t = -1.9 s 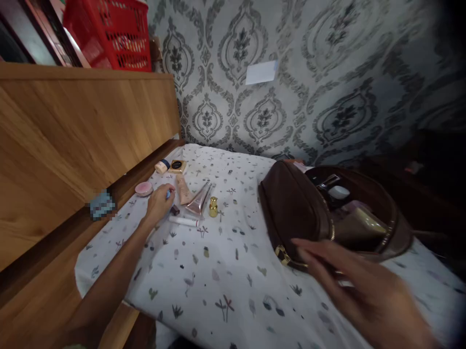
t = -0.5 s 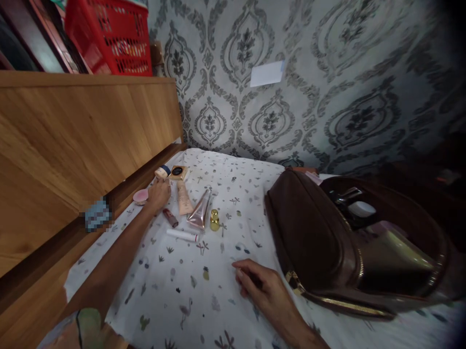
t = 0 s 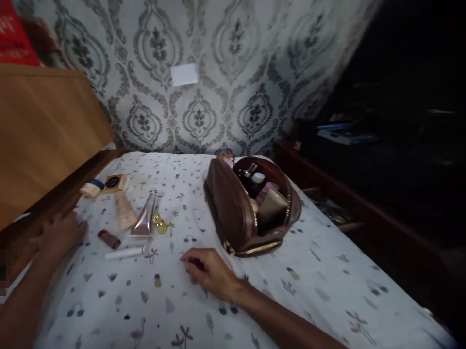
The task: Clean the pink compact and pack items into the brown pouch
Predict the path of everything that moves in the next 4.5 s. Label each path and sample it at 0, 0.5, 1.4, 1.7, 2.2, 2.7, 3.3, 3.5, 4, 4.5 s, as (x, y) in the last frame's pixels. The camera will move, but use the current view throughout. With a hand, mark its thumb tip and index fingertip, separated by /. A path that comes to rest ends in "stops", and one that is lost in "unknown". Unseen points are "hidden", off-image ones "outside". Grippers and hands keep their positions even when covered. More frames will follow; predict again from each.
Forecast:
pink round compact: (70, 237) (93, 246) (196, 271) (198, 260) (189, 278) (194, 265) (199, 264) (202, 260) (203, 249) (204, 247)
blue cleaning cloth: hidden (79, 249) (174, 257) (180, 258) (171, 263) (186, 263) (190, 254) (192, 254) (188, 248) (186, 248)
left hand: (81, 218)/(76, 221) (98, 237)/(100, 238) (179, 224)/(183, 229) (189, 243)/(194, 230) (184, 235)/(185, 230) (176, 236)/(192, 228) (211, 272)/(195, 233) (208, 263)/(200, 230) (208, 260)/(194, 222) (204, 255)/(191, 223)
right hand: (186, 265)/(178, 266) (180, 270)/(175, 265) (194, 263)/(185, 245) (200, 236)/(191, 240) (191, 248)/(190, 251) (198, 236)/(195, 247) (199, 244)/(190, 235) (204, 238)/(191, 237) (205, 242)/(195, 228) (205, 243)/(200, 219)

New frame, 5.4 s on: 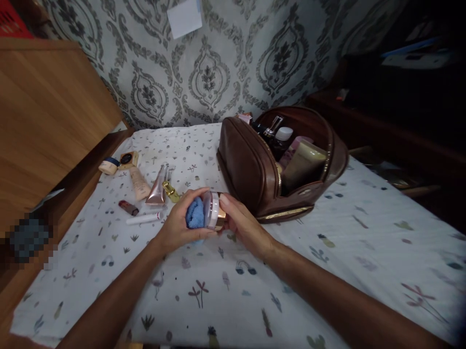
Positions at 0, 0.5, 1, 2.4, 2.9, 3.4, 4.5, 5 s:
pink round compact: (214, 210) (208, 211) (206, 217) (342, 258) (336, 257) (330, 256) hidden hidden
blue cleaning cloth: (195, 214) (187, 226) (190, 232) (298, 222) (291, 184) (285, 154) (252, 188) (250, 191)
brown leather pouch: (280, 165) (280, 165) (280, 165) (280, 165) (293, 158) (311, 139) (297, 153) (281, 152)
left hand: (219, 234)/(210, 189) (192, 203)/(204, 195) (192, 196)/(199, 194) (305, 220)/(310, 178) (284, 215)/(301, 206) (304, 172)/(318, 185) (291, 204)/(294, 215) (298, 205)/(302, 207)
right hand: (219, 195)/(209, 205) (215, 203)/(200, 191) (195, 235)/(202, 199) (339, 269)/(316, 239) unknown

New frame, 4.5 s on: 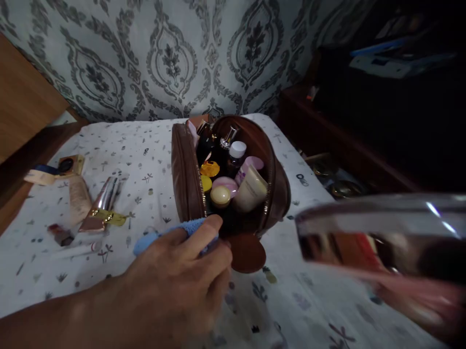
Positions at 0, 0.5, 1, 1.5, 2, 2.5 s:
brown leather pouch: (229, 189) (214, 185) (210, 184) (211, 181) (216, 188) (220, 191)
left hand: (205, 269)/(218, 268) (210, 273)/(227, 260) (203, 267)/(220, 255) (194, 243)/(201, 254) (198, 240)/(192, 249) (205, 242)/(209, 238)

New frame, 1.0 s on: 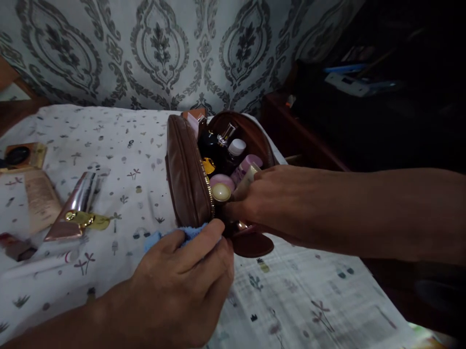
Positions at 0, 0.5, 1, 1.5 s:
brown leather pouch: (220, 182) (221, 179) (224, 186) (230, 189)
left hand: (221, 271)/(231, 254) (206, 246)/(213, 256) (208, 241)/(201, 251) (219, 244)/(219, 239)
right hand: (244, 223)/(243, 231) (258, 214)/(257, 241) unknown

